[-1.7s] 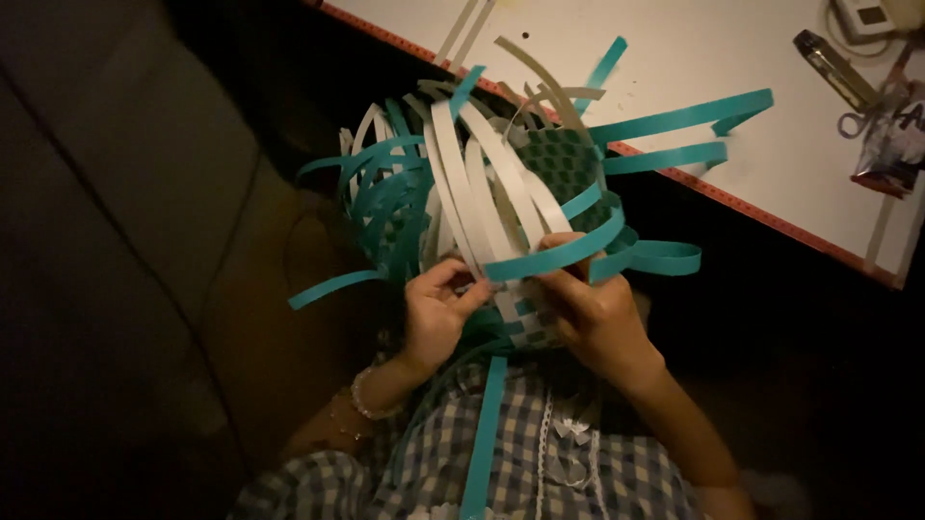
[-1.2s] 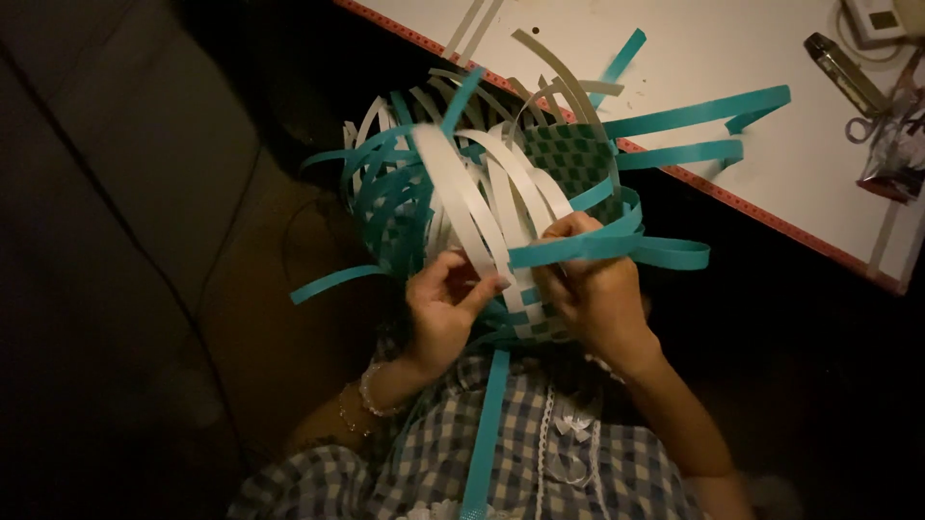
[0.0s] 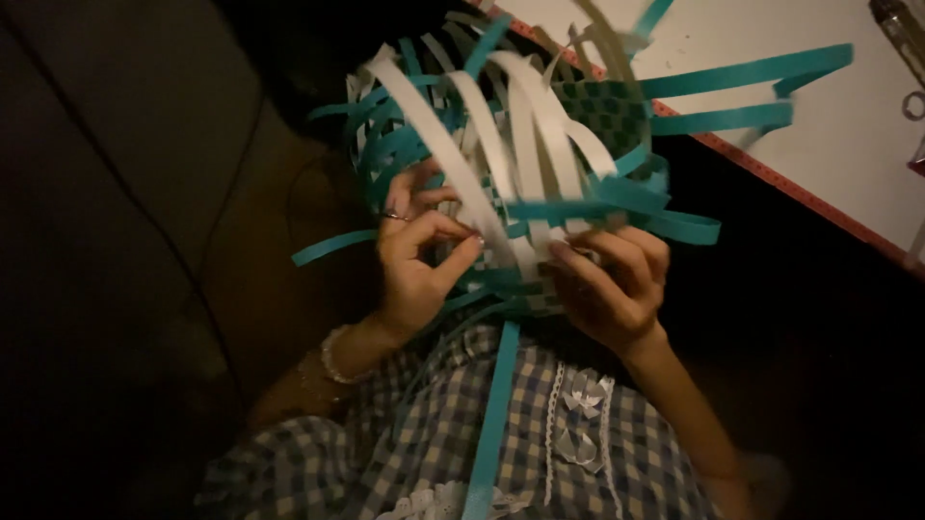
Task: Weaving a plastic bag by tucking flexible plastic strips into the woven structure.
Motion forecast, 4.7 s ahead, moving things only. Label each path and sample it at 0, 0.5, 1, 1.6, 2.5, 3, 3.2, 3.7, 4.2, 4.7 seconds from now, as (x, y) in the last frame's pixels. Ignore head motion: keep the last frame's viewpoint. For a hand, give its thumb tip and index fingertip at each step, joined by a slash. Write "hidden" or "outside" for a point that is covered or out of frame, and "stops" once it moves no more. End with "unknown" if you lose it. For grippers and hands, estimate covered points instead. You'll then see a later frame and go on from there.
teal and white woven plastic bag: (503, 188) (517, 184) (516, 178) (510, 185) (503, 189) (499, 193) (498, 196) (505, 218) (488, 191) (542, 163)
left hand: (478, 233)/(470, 238) (353, 257)/(344, 263) (434, 229)/(442, 198) (495, 283)/(482, 278) (466, 285)/(453, 284) (489, 303)/(476, 313) (474, 314)/(461, 321) (462, 315)/(445, 318) (429, 280)/(412, 282) (500, 245)/(471, 245)
right hand: (556, 258)/(556, 250) (626, 227)/(666, 213) (661, 209)/(693, 210) (599, 237)/(607, 218) (592, 261)/(621, 239) (584, 254)/(594, 255) (586, 246)/(593, 249) (589, 281)/(610, 236) (624, 211)/(632, 200) (573, 271)/(652, 204)

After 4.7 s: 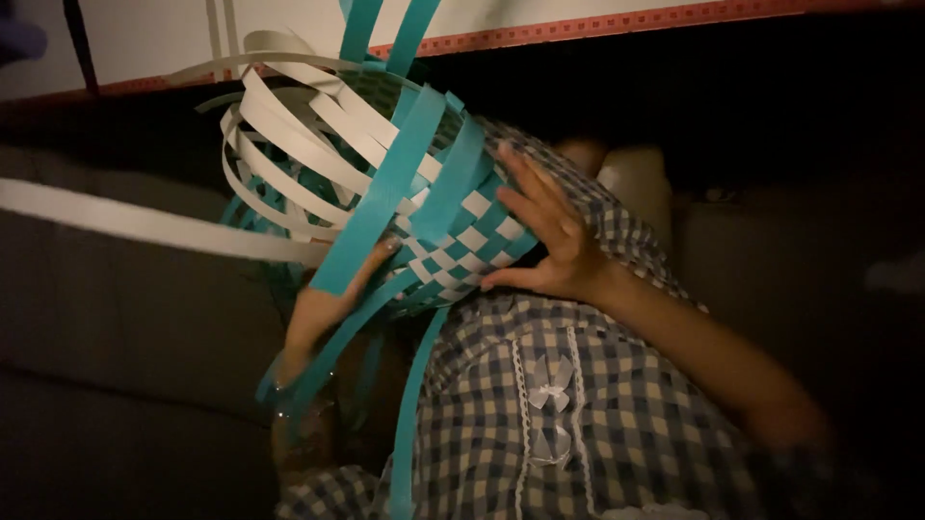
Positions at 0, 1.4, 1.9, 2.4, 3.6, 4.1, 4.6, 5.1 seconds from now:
teal and white woven plastic bag: (387, 195) (351, 241) (367, 254) (357, 258) (352, 261) (362, 246) (366, 240) (364, 257)
left hand: (414, 279)/(391, 294) (424, 321)/(397, 347) (445, 338)/(414, 365) (433, 349)/(427, 346) (426, 168)/(425, 182) (446, 134)/(456, 144) (467, 130)/(481, 129) (456, 140)/(493, 125)
right hand: (473, 283)/(493, 184) (417, 281)/(446, 208) (464, 235)/(482, 224) (467, 224)/(482, 211) (461, 187)/(477, 187) (494, 137)/(518, 165) (592, 56)/(601, 105) (702, 77)/(669, 115)

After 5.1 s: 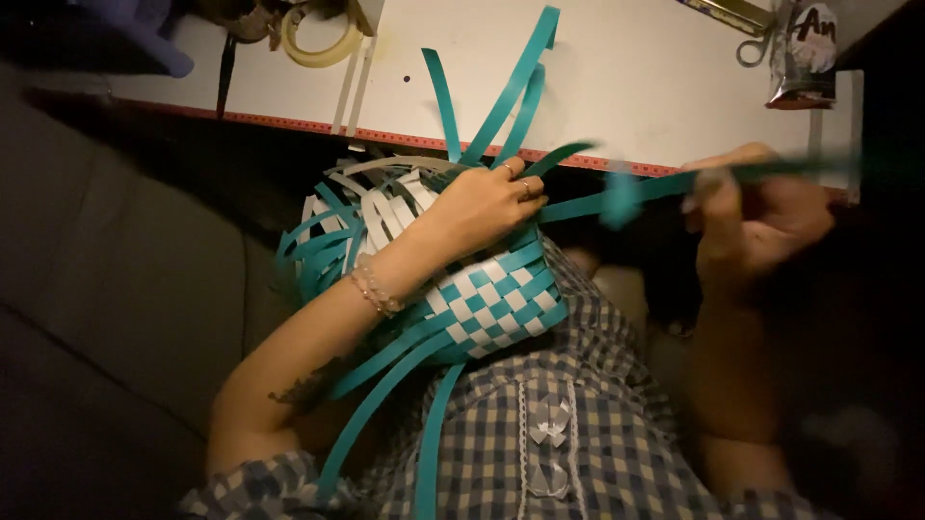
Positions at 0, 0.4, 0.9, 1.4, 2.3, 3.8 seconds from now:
teal and white woven plastic bag: (431, 263) (428, 263) (437, 270) (450, 270) (462, 269) (421, 268)
left hand: (513, 201)/(543, 197) (494, 193)/(505, 202) (488, 231)/(483, 208) (510, 229)/(509, 194) (512, 233)/(499, 211) (536, 219)/(537, 200)
right hand: (717, 164)/(692, 187) (557, 183)/(554, 175) (497, 220)/(487, 196) (513, 223)/(513, 206) (533, 235)/(540, 206) (563, 223)/(588, 192)

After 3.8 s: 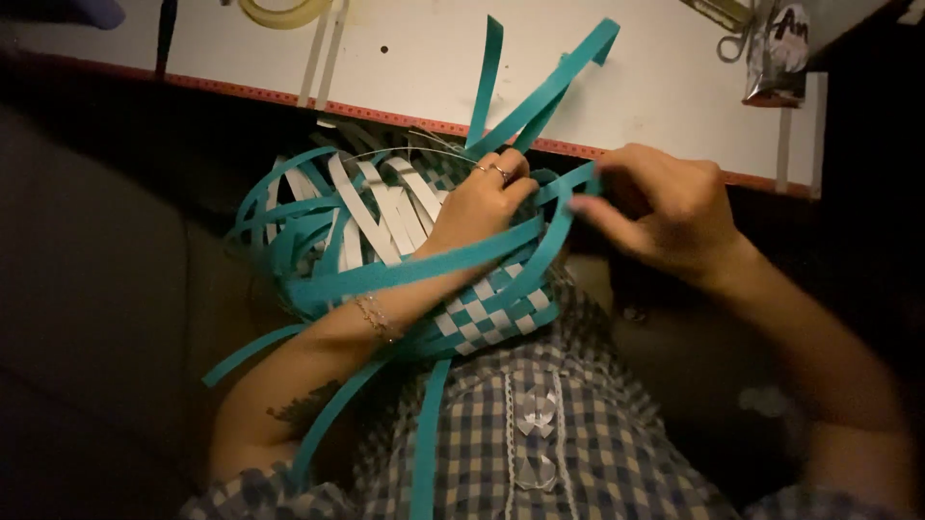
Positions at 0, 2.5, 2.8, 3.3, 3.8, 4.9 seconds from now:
teal and white woven plastic bag: (412, 253) (419, 237) (428, 234) (428, 241) (432, 241) (434, 252)
left hand: (528, 203)/(531, 183) (574, 199)/(576, 190) (563, 188)/(587, 149) (408, 254)/(394, 258) (427, 227)/(382, 234) (422, 282)/(429, 263)
right hand: (567, 206)/(595, 176) (773, 373)/(848, 307) (556, 307)/(631, 253) (571, 180)/(573, 179) (609, 181)/(601, 197) (608, 186)/(606, 206)

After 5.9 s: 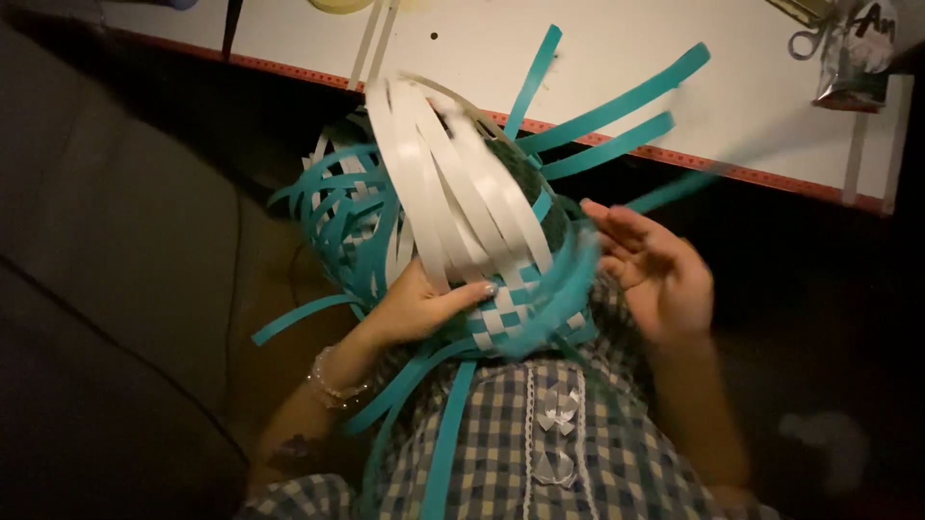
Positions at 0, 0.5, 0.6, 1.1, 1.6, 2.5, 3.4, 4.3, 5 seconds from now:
teal and white woven plastic bag: (451, 238) (446, 243) (443, 240) (432, 237) (431, 243) (429, 247) (435, 244) (429, 245) (423, 248)
left hand: (487, 294)/(479, 238) (481, 267)/(487, 235) (481, 266)/(490, 237) (468, 268)/(472, 238) (464, 262)/(465, 275) (462, 262)/(461, 272) (462, 274)/(465, 274) (473, 267)/(476, 264) (475, 245)/(458, 230)
right hand: (647, 244)/(605, 207) (643, 268)/(672, 275) (664, 269)/(695, 297) (575, 294)/(560, 255) (515, 227)/(517, 220) (533, 235)/(533, 224) (502, 209)/(504, 211) (475, 253)/(478, 220) (507, 235)/(511, 242)

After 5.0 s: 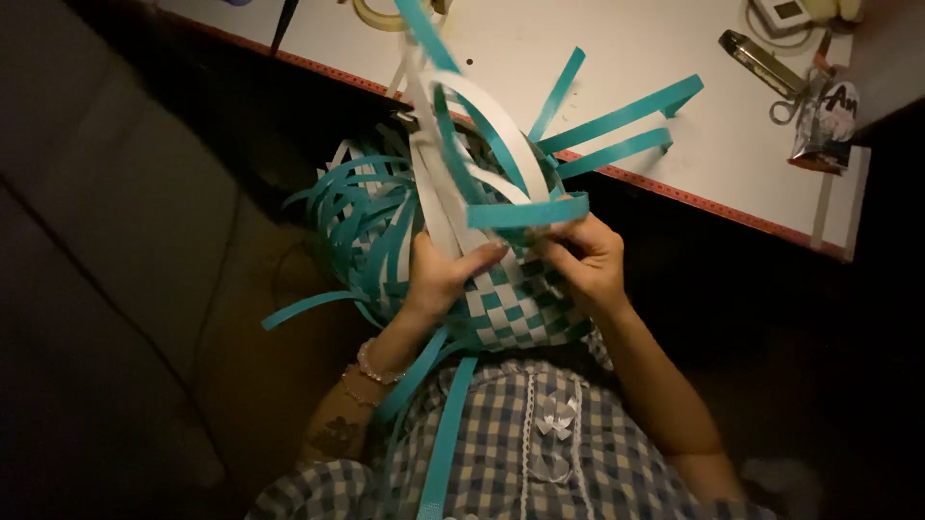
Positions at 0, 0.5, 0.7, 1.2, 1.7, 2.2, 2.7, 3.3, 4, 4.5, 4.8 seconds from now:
teal and white woven plastic bag: (455, 243) (450, 248) (448, 246) (448, 243) (451, 242) (446, 245) (445, 246) (435, 244) (446, 243) (438, 244) (436, 245)
left hand: (505, 244)/(488, 230) (504, 260)/(493, 250) (503, 264)/(493, 256) (448, 260)/(434, 237) (508, 252)/(497, 243) (495, 253)/(481, 243) (459, 245)/(455, 245) (458, 247)/(453, 256) (438, 249)/(404, 225) (474, 255)/(407, 210) (460, 267)/(406, 239)
right hand: (534, 237)/(537, 244) (495, 240)/(517, 237) (497, 252)/(508, 232) (514, 226)/(519, 225) (517, 235)/(536, 256) (499, 249)/(516, 256) (506, 257)/(516, 258) (499, 233)/(518, 250) (495, 249)/(517, 258) (473, 268)/(499, 252) (476, 261)/(505, 245)

